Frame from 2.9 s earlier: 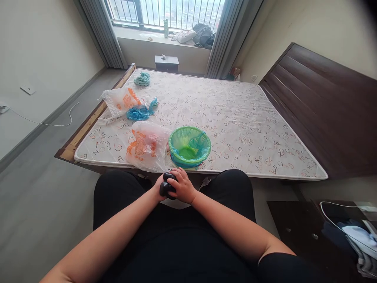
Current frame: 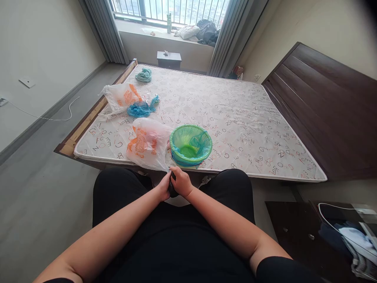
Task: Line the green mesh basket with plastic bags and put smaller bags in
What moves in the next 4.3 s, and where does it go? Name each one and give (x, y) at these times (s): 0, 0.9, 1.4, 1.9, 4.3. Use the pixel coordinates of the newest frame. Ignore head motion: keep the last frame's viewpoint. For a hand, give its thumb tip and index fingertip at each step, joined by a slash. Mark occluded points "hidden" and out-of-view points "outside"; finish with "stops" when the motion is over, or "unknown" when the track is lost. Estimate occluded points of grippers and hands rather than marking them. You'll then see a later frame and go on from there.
crumpled black plastic bag: (172, 187) (174, 185) (164, 179) (169, 182) (193, 153)
left hand: (174, 171)/(179, 175) (179, 183)/(182, 171) (169, 167)/(170, 170) (175, 171)/(176, 171) (179, 188)/(175, 187)
right hand: (172, 176)/(168, 172) (177, 175)/(173, 168) (165, 187)/(163, 171) (167, 180)/(167, 178) (176, 187)/(179, 187)

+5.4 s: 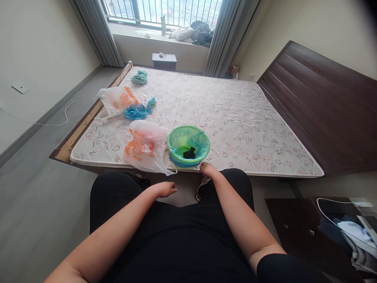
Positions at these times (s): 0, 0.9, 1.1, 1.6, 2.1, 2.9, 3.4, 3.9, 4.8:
green mesh basket: (188, 145) (188, 145) (188, 145) (190, 146) (188, 150) (187, 152) (188, 153) stops
blue bag with red drawstring: (189, 156) (189, 156) (190, 157) (193, 157) (191, 160) (186, 164) (187, 166) stops
left hand: (177, 190)/(174, 191) (177, 190)/(175, 190) (177, 189)/(175, 190) (177, 185)/(174, 186) (178, 170)/(180, 171) (176, 167)/(176, 164) (175, 167)/(175, 164) (171, 165)/(169, 163) (173, 166)/(172, 164)
right hand: (199, 168)/(200, 168) (202, 160)/(201, 159) (200, 160)/(200, 159) (211, 151)/(213, 151) (201, 156)/(204, 156) (189, 169)/(190, 166) (208, 159)/(205, 158) unknown

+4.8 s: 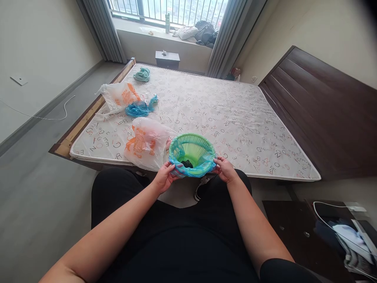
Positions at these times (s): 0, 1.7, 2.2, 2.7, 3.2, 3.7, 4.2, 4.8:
green mesh basket: (192, 154) (192, 159) (194, 160) (195, 162) (196, 162) (196, 162) (200, 166) (198, 158)
right hand: (212, 159)/(216, 158) (208, 156)/(207, 154) (209, 146)/(207, 150) (209, 157)/(210, 156) (218, 148)/(218, 147) (204, 154)/(204, 155) (204, 164)/(202, 165) (216, 153)/(218, 154)

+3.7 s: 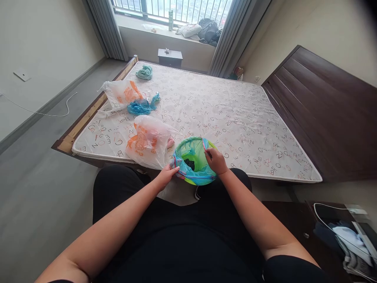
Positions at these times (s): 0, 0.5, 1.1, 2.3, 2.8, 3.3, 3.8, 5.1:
green mesh basket: (197, 160) (202, 164) (200, 156) (196, 141) stops
blue bag with red drawstring: (196, 165) (197, 167) (198, 161) (188, 151) (194, 152) (195, 152) (191, 152) (203, 150)
left hand: (181, 167)/(183, 163) (181, 167)/(182, 159) (176, 162)/(178, 155) (167, 153)/(170, 150) (176, 161)/(180, 159) (178, 163)/(183, 161) (174, 158)/(179, 159) unknown
right hand: (206, 153)/(205, 154) (205, 163)/(203, 164) (218, 152)/(219, 153) (216, 141)/(214, 146) (178, 155)/(183, 159) (183, 154)/(186, 158) (197, 138)/(202, 140) (231, 75)/(227, 73)

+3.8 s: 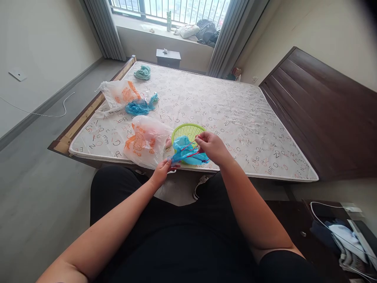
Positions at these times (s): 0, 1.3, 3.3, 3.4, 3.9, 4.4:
blue bag with red drawstring: (189, 153) (200, 150) (195, 153) (196, 163) (191, 157) (188, 155)
right hand: (194, 138)/(199, 140) (226, 76)/(222, 74) (187, 163)/(178, 156) (196, 156)/(184, 147) (199, 155)/(197, 156) (186, 163)/(188, 161)

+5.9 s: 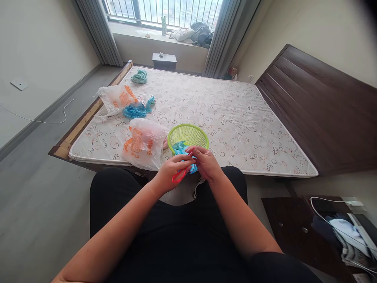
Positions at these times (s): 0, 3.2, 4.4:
blue bag with red drawstring: (184, 156) (115, 140) (107, 134)
left hand: (190, 168)/(198, 163) (119, 148)/(121, 141) (164, 157)/(163, 148)
right hand: (192, 147)/(188, 153) (196, 148)/(192, 151) (195, 158)/(193, 161)

